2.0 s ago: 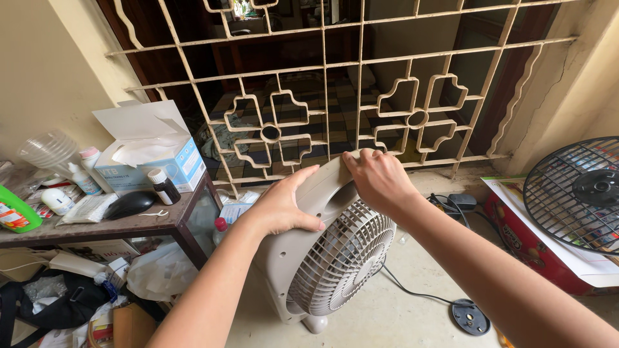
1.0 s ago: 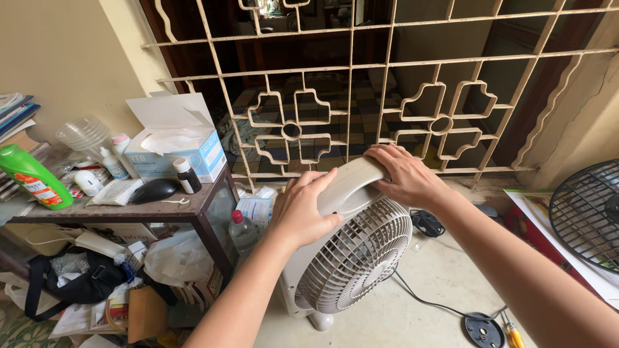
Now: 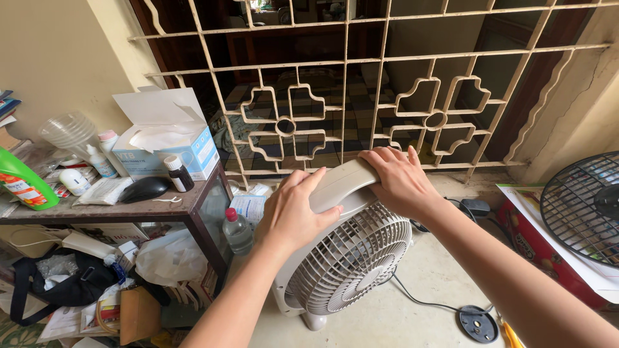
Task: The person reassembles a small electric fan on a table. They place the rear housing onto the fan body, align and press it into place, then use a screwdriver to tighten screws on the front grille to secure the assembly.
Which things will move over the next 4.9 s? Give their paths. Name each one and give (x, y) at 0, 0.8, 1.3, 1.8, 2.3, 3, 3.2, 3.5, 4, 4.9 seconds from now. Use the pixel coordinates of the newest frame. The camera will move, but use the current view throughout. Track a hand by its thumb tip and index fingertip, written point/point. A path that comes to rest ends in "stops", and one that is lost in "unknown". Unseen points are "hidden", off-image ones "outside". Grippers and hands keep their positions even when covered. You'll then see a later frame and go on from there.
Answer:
beige box fan: (339, 242) (342, 244) (344, 245) (346, 244) (350, 241) (354, 241) (354, 241) (356, 241) (359, 243) (357, 235)
left hand: (340, 210)/(322, 168) (341, 215)/(330, 170) (337, 214)/(332, 170) (334, 212)/(333, 169) (335, 209)/(339, 166) (337, 204)/(343, 165) (337, 204)/(343, 164) (337, 205)/(344, 164) (339, 205)/(342, 164) (354, 208)/(344, 174)
right hand: (375, 185)/(363, 152) (381, 190)/(372, 157) (383, 192)/(376, 158) (382, 195)/(379, 160) (387, 197)/(383, 159) (379, 203)/(388, 159) (378, 205)/(390, 160) (379, 205)/(391, 160) (378, 201)/(395, 158) (415, 217)/(418, 173)

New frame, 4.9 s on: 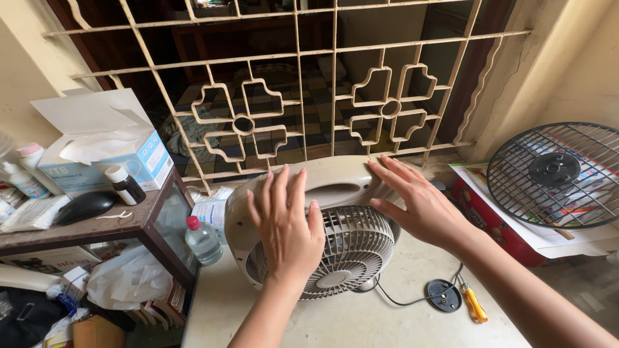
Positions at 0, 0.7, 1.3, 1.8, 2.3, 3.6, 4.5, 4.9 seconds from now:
left hand: (313, 203)/(299, 170) (272, 236)/(224, 214) (254, 261)/(222, 254) (250, 263)/(222, 249) (245, 265)/(230, 247) (240, 254)/(230, 240) (233, 247)/(229, 238) (237, 248)/(231, 240)
right hand: (373, 205)/(371, 161) (393, 233)/(414, 186) (401, 238)/(415, 215) (398, 246)/(408, 220) (389, 236)/(396, 220) (386, 225)/(388, 217) (392, 213)/(397, 214) (396, 216)/(397, 215)

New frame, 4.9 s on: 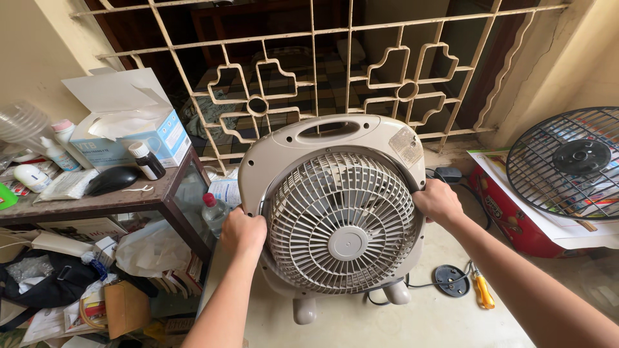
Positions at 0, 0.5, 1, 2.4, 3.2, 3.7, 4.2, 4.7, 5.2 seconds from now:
beige box fan: (338, 213) (342, 223) (345, 235) (346, 251) (347, 255) stops
left hand: (255, 220)/(249, 213) (257, 224)/(250, 220) (258, 226)/(253, 226) (267, 248)/(265, 250) (272, 244)/(266, 245) (273, 242)/(268, 245) (275, 242)/(270, 244) (275, 242)/(267, 243) (279, 241)/(268, 238)
right hand: (412, 197)/(413, 196) (420, 201)/(422, 205) (420, 207)/(424, 216) (413, 228)/(415, 238) (414, 232)/(415, 240) stops

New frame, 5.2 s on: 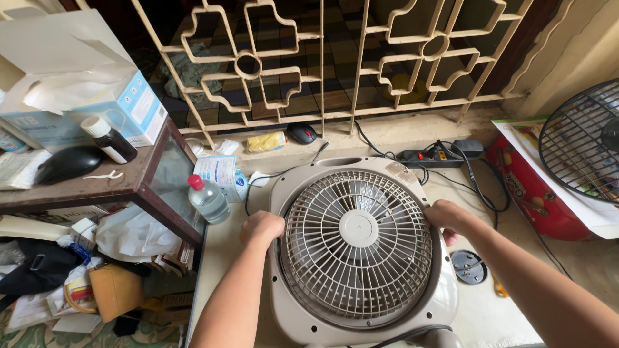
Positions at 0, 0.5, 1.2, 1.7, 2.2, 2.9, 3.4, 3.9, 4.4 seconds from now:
left hand: (277, 230)/(265, 225) (279, 230)/(270, 228) (281, 231)/(272, 229) (281, 232)/(271, 229) (280, 232)/(270, 229) (277, 231)/(269, 230) (276, 228)/(269, 229) (278, 216)/(270, 224) (291, 211)/(279, 223)
right hand: (429, 215)/(432, 227) (427, 216)/(434, 230) (423, 209)/(431, 231) (425, 213)/(435, 233) (422, 210)/(434, 233) (424, 215)/(431, 233) (422, 221)/(427, 224) (421, 219)/(420, 216) (412, 201)/(417, 208)

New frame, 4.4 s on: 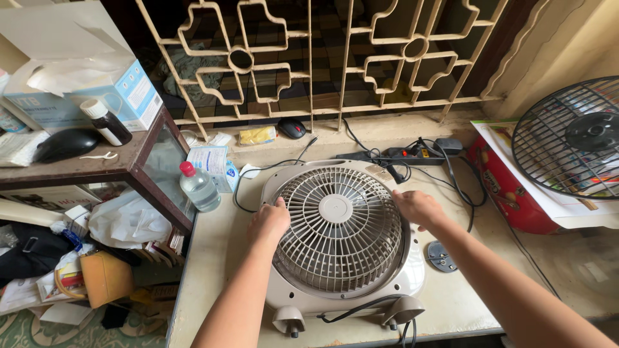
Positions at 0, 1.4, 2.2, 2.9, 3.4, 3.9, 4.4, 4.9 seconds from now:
yellow-handled screwdriver: (475, 268) (475, 268) (475, 268) (475, 268) (475, 268) (475, 268) (471, 251) (471, 251)
left hand: (279, 198)/(268, 211) (378, 176)/(361, 182) (459, 184)/(440, 197) (459, 200)/(452, 215) (450, 206)/(445, 221) (445, 208)/(443, 224) stops
right hand: (393, 192)/(399, 200) (482, 174)/(475, 181) (543, 208)/(534, 210) (515, 240)/(510, 243) (492, 254)/(492, 256) (480, 264)/(488, 262) (472, 265)/(485, 265) (473, 267)/(477, 265)

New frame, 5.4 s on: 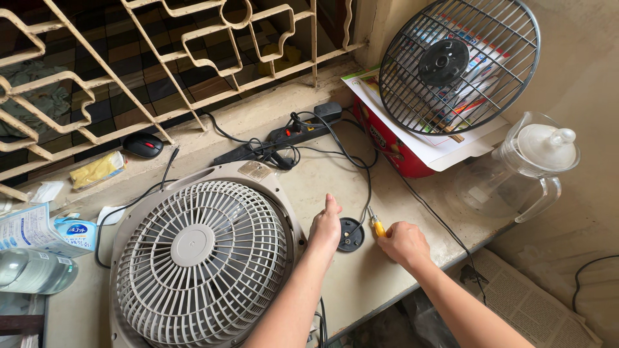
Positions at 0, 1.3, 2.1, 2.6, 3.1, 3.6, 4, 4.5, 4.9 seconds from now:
yellow-handled screwdriver: (377, 227) (380, 225) (345, 221) (325, 221) (303, 225) (283, 241) (271, 262) (268, 282) (270, 296)
left hand: (329, 196)/(340, 208) (297, 186)/(322, 185) (245, 205)/(278, 197) (210, 224)/(247, 211) (178, 244)/(219, 225) (150, 264)/(196, 241) (134, 277)/(180, 252) (117, 299)/(161, 272) (109, 311)/(152, 287)
right hand: (383, 241)/(387, 240) (379, 231)/(380, 231) (343, 228)/(345, 225) (324, 229)/(325, 226) (302, 236)/(305, 231) (282, 249)/(283, 238) (271, 267)/(270, 252) (270, 291)/(273, 274) (276, 305)/(274, 287)

